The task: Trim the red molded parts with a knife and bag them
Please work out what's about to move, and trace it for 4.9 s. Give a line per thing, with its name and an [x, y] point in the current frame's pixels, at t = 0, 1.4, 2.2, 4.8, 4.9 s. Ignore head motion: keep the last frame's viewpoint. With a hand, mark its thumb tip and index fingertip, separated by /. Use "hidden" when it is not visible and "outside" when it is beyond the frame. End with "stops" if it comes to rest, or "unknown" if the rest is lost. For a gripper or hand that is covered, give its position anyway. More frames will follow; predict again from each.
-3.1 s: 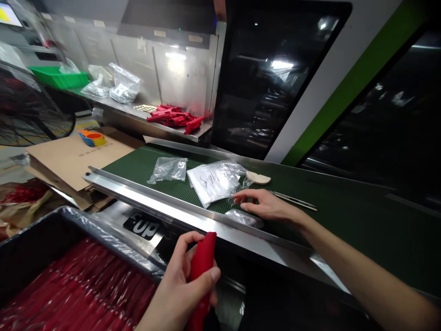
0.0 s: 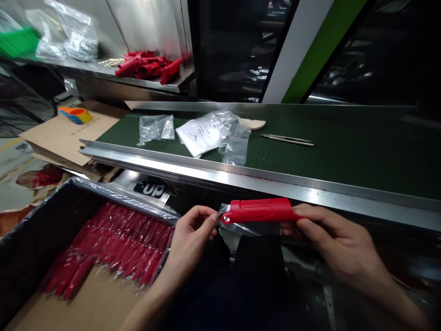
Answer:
red molded plastic part: [260, 211] hidden [223, 228] hidden hidden
small clear plastic bag: [238, 223] [221, 237] [201, 229] hidden hidden
left hand: [220, 214]/[217, 218] [213, 212]/[214, 219] [206, 240]/[212, 240] unknown

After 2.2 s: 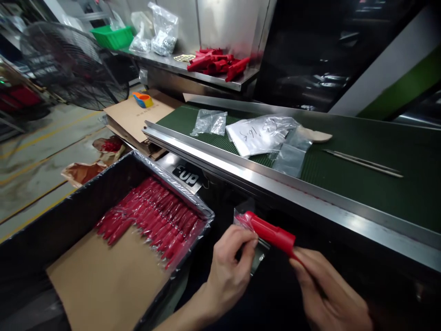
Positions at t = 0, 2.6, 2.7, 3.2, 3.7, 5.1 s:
red molded plastic part: hidden hidden hidden hidden [300, 211] [281, 253]
slim craft knife: [364, 163] [364, 163] [364, 163] [364, 163] [344, 147] [294, 244]
right hand: [295, 264]/[288, 254] outside outside [435, 192]/[404, 168] [354, 138]/[353, 135] [341, 252]/[306, 231]

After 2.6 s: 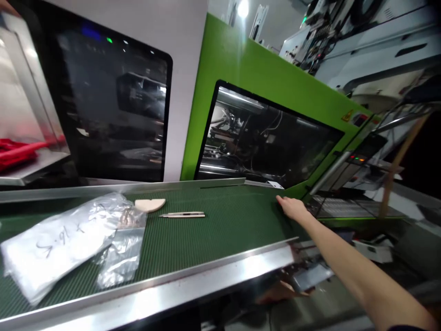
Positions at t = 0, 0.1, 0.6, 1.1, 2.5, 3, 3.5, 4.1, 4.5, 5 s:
slim craft knife: [183, 215] [183, 215] [183, 215] [176, 220] outside outside outside outside outside outside
right hand: [279, 210]/[280, 203] [274, 206]/[275, 201] [211, 245]/[196, 234] [164, 223]/[168, 216] unknown

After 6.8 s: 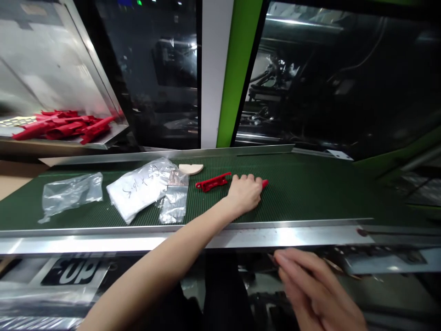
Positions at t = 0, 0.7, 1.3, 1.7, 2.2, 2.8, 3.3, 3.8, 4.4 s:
red molded plastic part: [263, 184] outside outside outside outside outside outside outside outside
slim craft knife: [277, 262] [191, 306] [177, 327] outside outside outside outside outside outside
left hand: [265, 192]/[261, 183] outside/[165, 319] outside outside outside/[109, 321] outside outside outside outside
right hand: [296, 275]/[280, 259] [213, 319]/[177, 311] outside/[151, 330] outside outside outside outside outside outside

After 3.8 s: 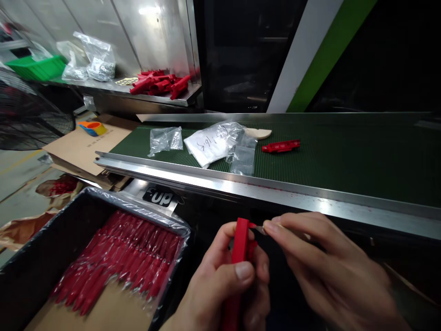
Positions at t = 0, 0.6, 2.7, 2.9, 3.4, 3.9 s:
red molded plastic part: [238, 268] [240, 294] [221, 224] [246, 221] [259, 225] [253, 228]
slim craft knife: [286, 233] [298, 233] [327, 164] [327, 166] [327, 171] [327, 171]
left hand: [255, 282]/[259, 249] [229, 254]/[274, 276] [213, 190]/[230, 182] [258, 228]/[242, 188] [222, 238]/[222, 216] [221, 248]/[220, 225]
right hand: [290, 238]/[267, 221] [293, 245]/[266, 244] [320, 166]/[311, 162] [297, 185]/[288, 172] [299, 241]/[299, 234] [288, 238]/[283, 231]

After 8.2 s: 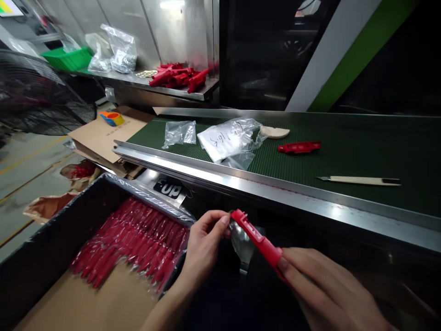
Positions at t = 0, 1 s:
red molded plastic part: [258, 239] [243, 227]
small clear plastic bag: [241, 243] [220, 224]
left hand: [229, 216]/[231, 219] [221, 226]/[225, 226]
right hand: [297, 288]/[275, 269] [265, 256]/[258, 248]

